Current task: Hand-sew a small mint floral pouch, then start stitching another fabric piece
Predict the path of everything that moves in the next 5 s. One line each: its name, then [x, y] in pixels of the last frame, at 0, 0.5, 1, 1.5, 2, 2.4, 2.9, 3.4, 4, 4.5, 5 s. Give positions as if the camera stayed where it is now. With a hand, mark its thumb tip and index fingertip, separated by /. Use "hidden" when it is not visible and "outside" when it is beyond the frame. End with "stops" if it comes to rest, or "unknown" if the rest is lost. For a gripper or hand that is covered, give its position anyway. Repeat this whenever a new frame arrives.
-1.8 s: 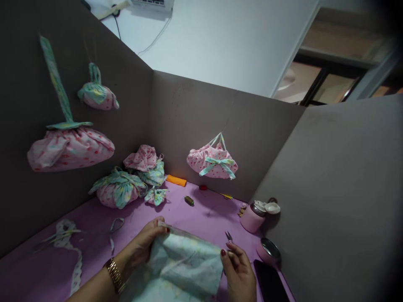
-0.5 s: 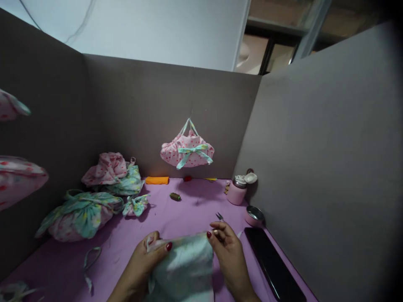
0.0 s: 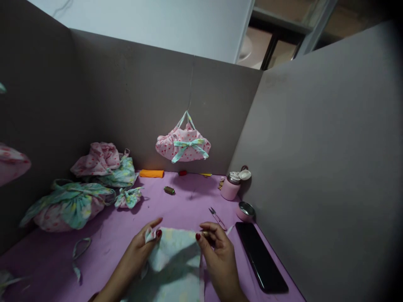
mint floral fabric piece: [173, 265] [174, 268] [179, 277] [183, 279] [178, 277] [178, 280] [176, 281] [170, 281] stops
left hand: [165, 230]/[160, 234] [166, 230]/[164, 239] [179, 239]/[167, 245] [185, 242]/[174, 251] [179, 238]/[175, 249] [180, 240]/[175, 252] [178, 239]/[175, 253] [177, 239]/[176, 254] [178, 240]/[176, 253] stops
right hand: [198, 234]/[199, 229] [195, 230]/[199, 226] [190, 241]/[190, 235] [186, 238]/[188, 232] [190, 229]/[189, 230] [178, 243]/[184, 253] [214, 232]/[212, 233] [185, 241]/[183, 246] [184, 244]/[177, 246] [184, 245]/[175, 245] [184, 246]/[177, 248]

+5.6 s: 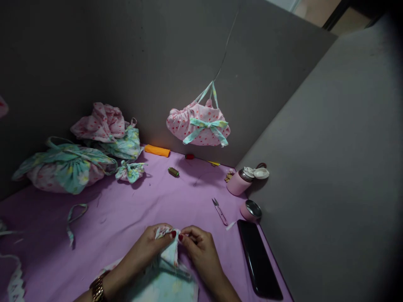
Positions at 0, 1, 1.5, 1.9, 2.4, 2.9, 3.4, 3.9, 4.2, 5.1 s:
mint floral fabric piece: [164, 273] [161, 281] [156, 284] [132, 270] [131, 270] [135, 270] [133, 270] [137, 269] stops
sewing needle with thread: [179, 234] [177, 234] [171, 234] [186, 206] [186, 212] [180, 209] [213, 204] [157, 229] [159, 223] [157, 227]
left hand: [179, 231]/[173, 241] [178, 235]/[169, 244] [175, 236]/[165, 244] [150, 220]/[140, 233] [150, 221]/[141, 233] [153, 224]/[145, 236] [153, 224]/[144, 236] [155, 228]/[149, 235] [154, 224]/[149, 233] [154, 225]/[151, 232]
right hand: [180, 234]/[178, 240] [183, 233]/[177, 237] [174, 235]/[170, 238] [194, 190]/[197, 193] [188, 203]/[191, 199] [182, 204]/[183, 209] [216, 197]/[218, 200] [152, 229]/[154, 237] [160, 225]/[159, 228] [161, 232]/[153, 225]

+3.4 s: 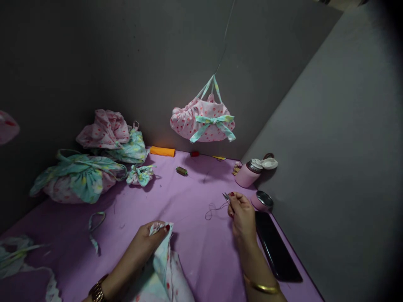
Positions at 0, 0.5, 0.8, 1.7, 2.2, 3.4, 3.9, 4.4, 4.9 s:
sewing needle with thread: [228, 200] [176, 228] [178, 223] [176, 226] [174, 226] [178, 230] [176, 230] [175, 230] [235, 212]
left hand: [173, 225]/[165, 237] [175, 229]/[170, 235] [173, 224]/[169, 233] [173, 225]/[171, 232] [172, 226]/[168, 233] [176, 228]/[172, 234] stops
right hand: [230, 192]/[232, 195] [171, 229]/[175, 237] [179, 225]/[179, 228] [180, 231]/[172, 225] [181, 233]/[168, 225] [177, 229]/[176, 234] [176, 229]/[176, 234] [176, 232]/[172, 229] [246, 195]/[249, 201]

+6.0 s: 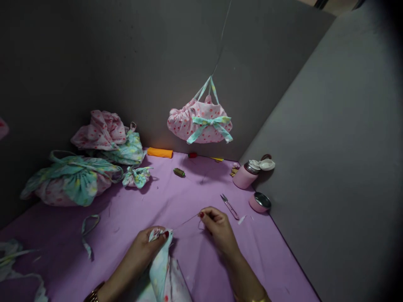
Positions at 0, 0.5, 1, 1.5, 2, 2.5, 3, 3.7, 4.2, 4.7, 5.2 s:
sewing needle with thread: [200, 215] [208, 208] [176, 232] [201, 231] [227, 238] [173, 237] [183, 227] [173, 232] [173, 237] stops
right hand: [200, 212]/[200, 217] [208, 211]/[209, 206] [173, 233]/[178, 236] [200, 232]/[205, 240] [243, 243]/[241, 258] [168, 240]/[170, 243] [183, 227]/[182, 227] [178, 237]/[167, 233] [177, 241]/[170, 229] [177, 240]/[168, 239] [173, 239]/[173, 244]

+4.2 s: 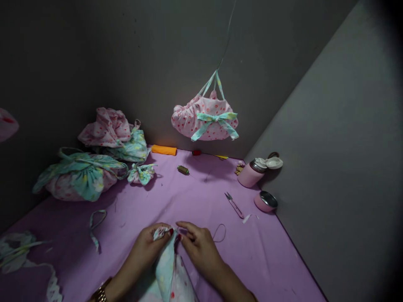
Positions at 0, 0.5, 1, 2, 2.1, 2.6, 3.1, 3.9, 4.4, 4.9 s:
sewing needle with thread: [178, 233] [179, 232] [180, 234] [179, 228] [180, 227] [225, 212] [202, 216] [225, 210] [280, 208] [182, 223]
right hand: [181, 237]/[174, 226] [181, 237]/[173, 236] [178, 236]/[178, 240] [181, 230]/[177, 227] [180, 229]/[178, 225] [232, 204]/[235, 206] [202, 218]/[200, 209] [229, 207]/[226, 210] [288, 204]/[285, 209] [183, 227]/[184, 224]

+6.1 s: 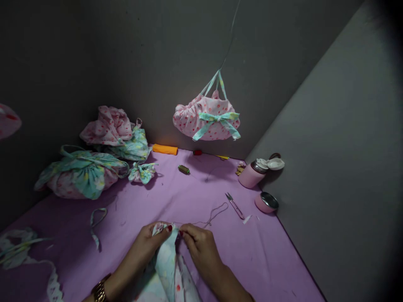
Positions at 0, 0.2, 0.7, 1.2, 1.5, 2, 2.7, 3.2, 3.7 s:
sewing needle with thread: [178, 229] [178, 229] [178, 229] [179, 232] [178, 232] [179, 232] [178, 233] [176, 233] [292, 220]
left hand: [176, 228]/[175, 232] [175, 227]/[175, 232] [175, 227]/[175, 232] [175, 228]/[172, 235] [177, 230]/[174, 238] [178, 229]/[175, 238] [180, 230]/[176, 240] [180, 235]/[170, 242] [178, 230]/[176, 234]
right hand: [184, 233]/[173, 236] [184, 234]/[171, 232] [184, 234]/[172, 232] [182, 236]/[173, 234] [180, 236]/[172, 237] [179, 234]/[177, 238] [177, 233]/[176, 239] [180, 234]/[174, 241] [297, 211]/[304, 220]

